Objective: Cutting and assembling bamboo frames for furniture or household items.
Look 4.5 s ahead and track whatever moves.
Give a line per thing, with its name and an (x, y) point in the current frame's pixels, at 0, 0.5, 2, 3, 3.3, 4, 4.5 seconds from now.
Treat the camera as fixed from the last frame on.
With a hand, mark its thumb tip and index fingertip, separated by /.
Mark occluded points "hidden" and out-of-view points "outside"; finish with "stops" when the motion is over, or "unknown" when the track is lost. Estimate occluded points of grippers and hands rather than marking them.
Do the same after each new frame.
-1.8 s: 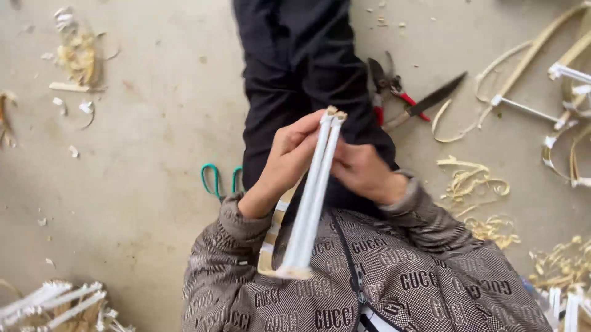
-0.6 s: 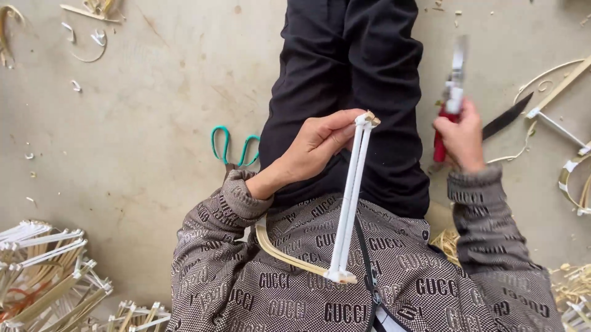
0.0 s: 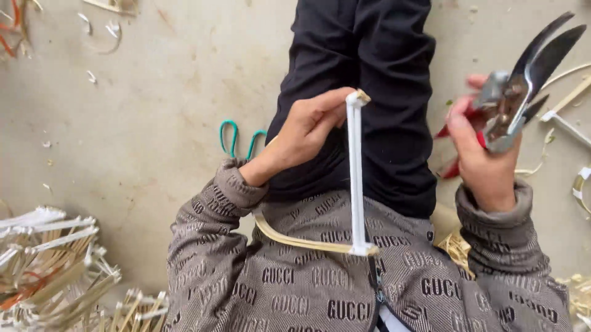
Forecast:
red-handled pruning shears: (503, 106) (422, 92) (299, 123) stops
U-shaped bamboo frame with white crossbar: (337, 189) (363, 155) (338, 89) outside outside outside outside
left hand: (340, 108)/(357, 95) (320, 226)/(342, 173) (232, 33)/(235, 2) outside outside outside outside
right hand: (439, 126)/(458, 88) (385, 117)/(390, 87) (395, 167)/(393, 112) outside outside outside outside

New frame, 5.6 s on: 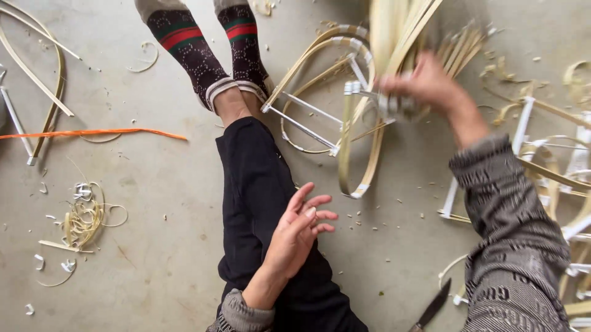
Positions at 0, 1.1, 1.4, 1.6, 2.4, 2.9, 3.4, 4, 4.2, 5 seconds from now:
red-handled pruning shears: outside outside outside outside outside (294, 327) outside outside (430, 329) outside
bundle of nested bamboo frames: (420, 51) outside outside outside outside outside outside outside hidden hidden
U-shaped bamboo frame with white crossbar: hidden (409, 220) (395, 267) outside outside outside outside outside outside outside
U-shaped bamboo frame with white crossbar: hidden (424, 234) (415, 282) outside (346, 209) (311, 167) hidden hidden hidden hidden
left hand: (312, 209)/(313, 183) (284, 304)/(281, 258) outside/(250, 314) outside outside outside outside outside outside outside
right hand: (380, 83)/(379, 72) (405, 241)/(410, 227) (377, 311)/(378, 294) outside (339, 309)/(354, 274) outside outside outside outside outside

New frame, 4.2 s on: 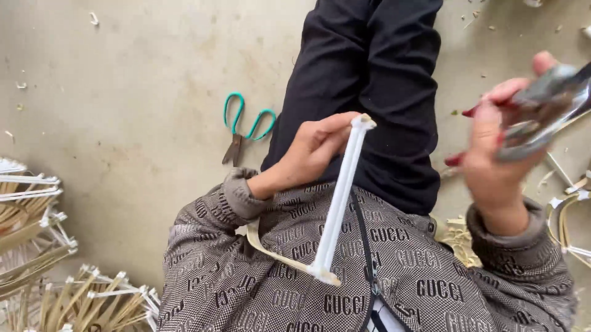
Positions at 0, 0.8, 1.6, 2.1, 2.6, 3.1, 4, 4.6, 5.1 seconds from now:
red-handled pruning shears: (526, 115) (390, 153) (423, 95) (399, 114) (400, 148) (391, 154) (366, 121) stops
U-shaped bamboo frame with white crossbar: (323, 207) (310, 219) (335, 121) (326, 204) (329, 223) (315, 219) (339, 109) (461, 126) (462, 132)
left hand: (351, 141)/(368, 125) (350, 150)/(367, 133) (279, 167)/(275, 126) (363, 134)/(375, 116) (357, 145)/(373, 129) (349, 152)/(366, 137) (271, 49)/(271, 19) (388, 184)/(417, 143) (384, 159)/(412, 136)
right hand: (455, 125)/(468, 105) (393, 160)/(391, 114) (382, 124)/(383, 96) (370, 147)/(384, 107) (412, 151)/(412, 122) (396, 161)/(392, 122) (443, 156)/(430, 112) (429, 127)/(438, 95) (435, 124)/(432, 98)

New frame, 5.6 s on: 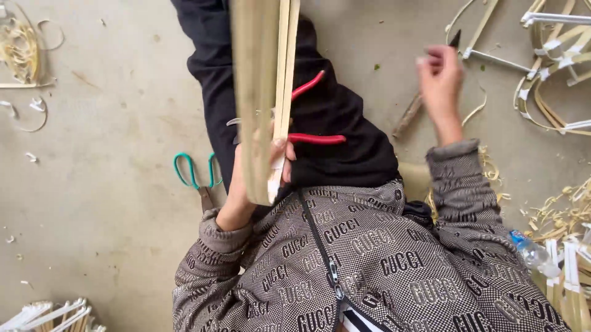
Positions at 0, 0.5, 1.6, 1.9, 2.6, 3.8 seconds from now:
wooden-handled knife: (420, 97) (418, 92) (297, 128) (331, 156) (325, 179) (315, 150)
U-shaped bamboo frame with white crossbar: (263, 97) (317, 102) (352, 127) (352, 120) (345, 116) (333, 132)
left hand: (283, 143)/(291, 120) (263, 140)/(276, 119) (270, 160)/(284, 143) (267, 158)/(282, 141) (263, 161)/(278, 145) (263, 168)/(276, 152)
right hand: (415, 63)/(425, 52) (432, 72)/(439, 68) (343, 98)/(329, 67) (317, 127)/(299, 100) (318, 138)/(297, 109) (325, 110)/(304, 88)

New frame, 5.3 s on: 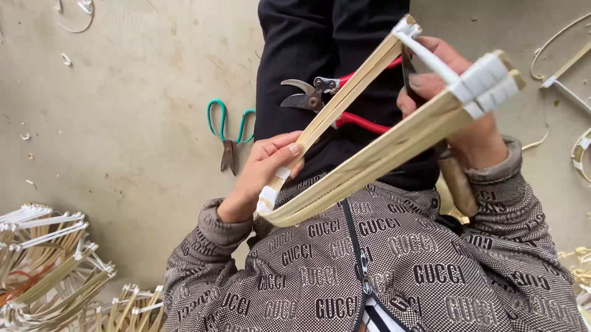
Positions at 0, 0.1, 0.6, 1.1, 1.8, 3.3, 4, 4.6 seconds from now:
wooden-handled knife: (436, 138) (421, 153) (411, 159) (409, 163) (392, 103) (376, 162) stops
U-shaped bamboo frame with white crossbar: (383, 124) (376, 107) (373, 60) (379, 64) (347, 127) (314, 76) hidden hidden
left hand: (295, 148)/(310, 133) (284, 134)/(296, 117) (318, 149)/(301, 114) (318, 160)/(299, 124) (323, 74)/(320, 55) (276, 102)/(290, 84) (291, 88)/(308, 73) (271, 91)/(281, 74)
right hand: (397, 98)/(389, 53) (397, 101)/(385, 59) (390, 110)/(375, 77) (385, 115)/(373, 84) (388, 78)/(376, 50) (349, 106)/(354, 51) outside outside

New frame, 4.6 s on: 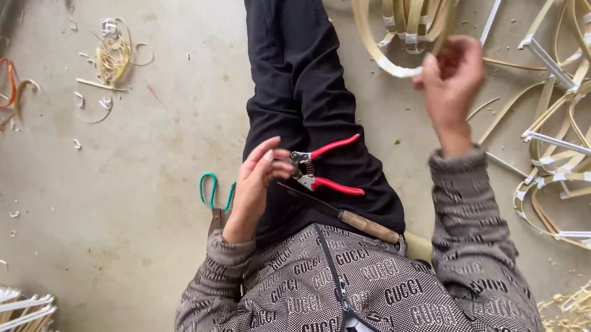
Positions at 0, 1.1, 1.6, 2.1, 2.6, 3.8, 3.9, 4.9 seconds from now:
red-handled pruning shears: (312, 171) (333, 134) (336, 165) (343, 173) (369, 170) (337, 172) (336, 171) (353, 111)
U-shaped bamboo frame with white crossbar: (402, 41) (283, 239) (302, 243) (308, 242) (308, 245) (296, 252) (296, 251) (266, 125)
left hand: (269, 153)/(278, 139) (290, 167)/(301, 154) (305, 172)/(313, 160) (308, 168)/(319, 159) (306, 167)/(316, 158) (305, 181)/(315, 164) (304, 181)/(315, 165) (188, 130)/(170, 117)
right hand: (428, 58)/(440, 47) (349, 162)/(335, 126) (355, 152)/(347, 133) (346, 184)/(341, 162) (358, 167)/(354, 150) (342, 171)/(332, 150) (342, 170)/(334, 153) (332, 144)/(337, 125)

